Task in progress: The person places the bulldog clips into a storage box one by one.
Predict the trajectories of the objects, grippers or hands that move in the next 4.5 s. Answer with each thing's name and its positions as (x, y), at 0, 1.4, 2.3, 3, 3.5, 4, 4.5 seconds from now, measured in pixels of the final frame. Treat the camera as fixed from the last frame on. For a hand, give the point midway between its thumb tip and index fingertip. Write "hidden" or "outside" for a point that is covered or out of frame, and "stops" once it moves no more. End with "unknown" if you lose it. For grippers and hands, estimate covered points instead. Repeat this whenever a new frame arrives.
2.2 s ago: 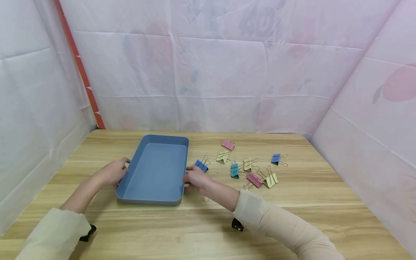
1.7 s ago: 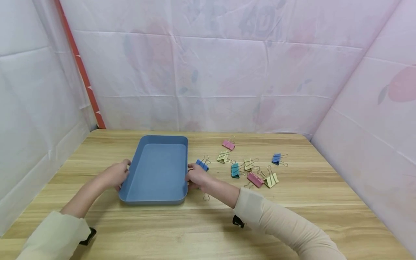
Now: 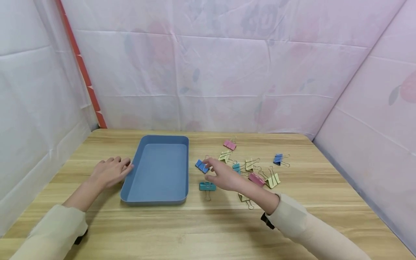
teal bulldog clip: (207, 186) (208, 191) (207, 192) (208, 195) (210, 199) (208, 198) (207, 196)
right hand: (209, 171) (216, 189) (213, 192) (215, 196) (217, 195) stops

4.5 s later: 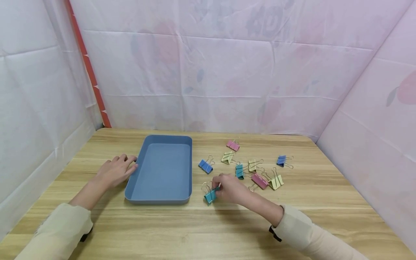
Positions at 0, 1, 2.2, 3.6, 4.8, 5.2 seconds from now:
teal bulldog clip: (211, 196) (206, 192) (194, 187) (179, 187) (174, 193) (175, 192)
right hand: (223, 194) (217, 191) (205, 187) (188, 185) (180, 189) (183, 183)

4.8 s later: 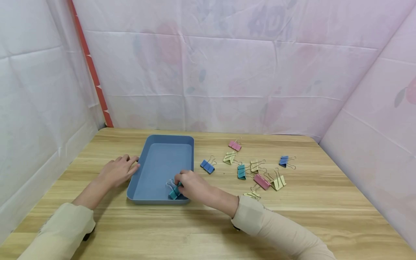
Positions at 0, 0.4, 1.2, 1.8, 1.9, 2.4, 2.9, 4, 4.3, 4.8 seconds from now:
right hand: (182, 189) (185, 183) (201, 167) (215, 167) (217, 168) (220, 168) (216, 166) stops

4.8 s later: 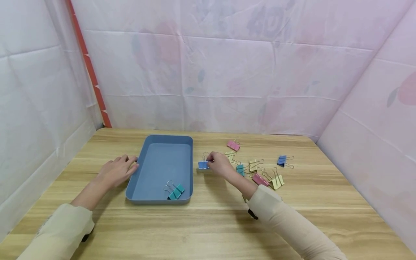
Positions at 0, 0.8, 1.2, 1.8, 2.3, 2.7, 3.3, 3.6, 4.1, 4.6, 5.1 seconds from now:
blue bulldog clip: (203, 165) (202, 164) (201, 164) (196, 165) (191, 167) (186, 169) (179, 172) (177, 175) (178, 179) stops
right hand: (214, 164) (212, 163) (210, 164) (206, 164) (201, 166) (197, 167) (189, 170) (187, 172) (185, 175) (185, 175) (188, 171)

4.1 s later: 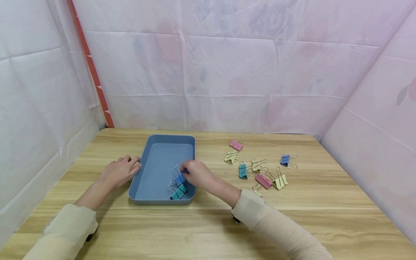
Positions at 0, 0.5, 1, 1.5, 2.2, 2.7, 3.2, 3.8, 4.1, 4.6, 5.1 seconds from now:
yellow bulldog clip: hidden hidden hidden (251, 198) (251, 198) (251, 198) (251, 197) (241, 195) (239, 193) stops
right hand: (188, 175) (188, 175) (191, 171) (211, 166) (242, 180) (256, 190) (264, 199) (255, 196) (250, 191) (249, 197) (249, 195)

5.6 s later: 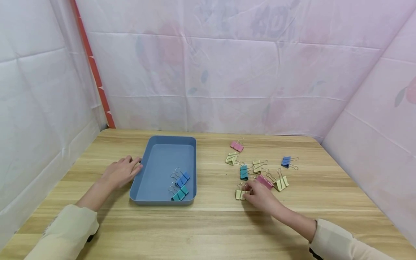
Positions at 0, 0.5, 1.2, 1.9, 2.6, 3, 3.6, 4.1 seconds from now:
yellow bulldog clip: (240, 195) (240, 196) (237, 193) (230, 188) (224, 186) (222, 185) (220, 182) (218, 180)
right hand: (251, 195) (251, 195) (247, 192) (240, 188) (234, 186) (233, 185) (230, 183) (228, 180)

